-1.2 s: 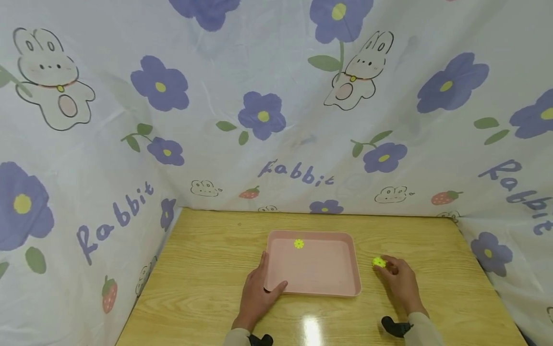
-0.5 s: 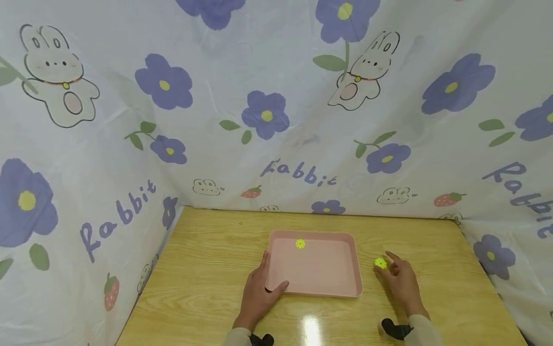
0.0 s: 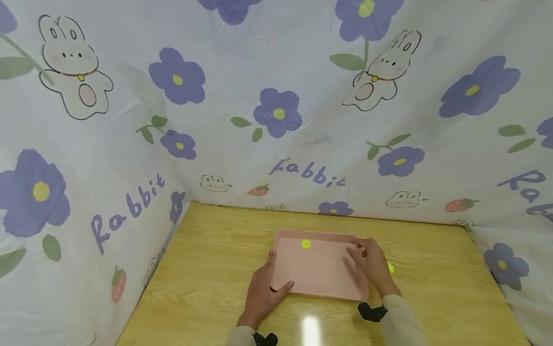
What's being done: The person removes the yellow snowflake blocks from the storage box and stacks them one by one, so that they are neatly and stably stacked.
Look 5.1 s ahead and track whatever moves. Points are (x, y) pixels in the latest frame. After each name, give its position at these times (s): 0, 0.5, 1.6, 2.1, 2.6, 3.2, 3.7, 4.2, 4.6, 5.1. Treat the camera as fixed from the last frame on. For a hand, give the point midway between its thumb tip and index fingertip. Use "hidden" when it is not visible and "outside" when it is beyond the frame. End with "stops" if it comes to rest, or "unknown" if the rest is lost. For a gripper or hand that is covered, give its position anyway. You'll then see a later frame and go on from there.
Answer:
yellow snowflake block: (306, 244) (306, 245) (320, 256) (332, 259) (368, 252) (396, 265) (388, 266) stops
right hand: (339, 243) (297, 247) (310, 254) (322, 258) (358, 251) (384, 263) (379, 266) (378, 264) (372, 264) (372, 265)

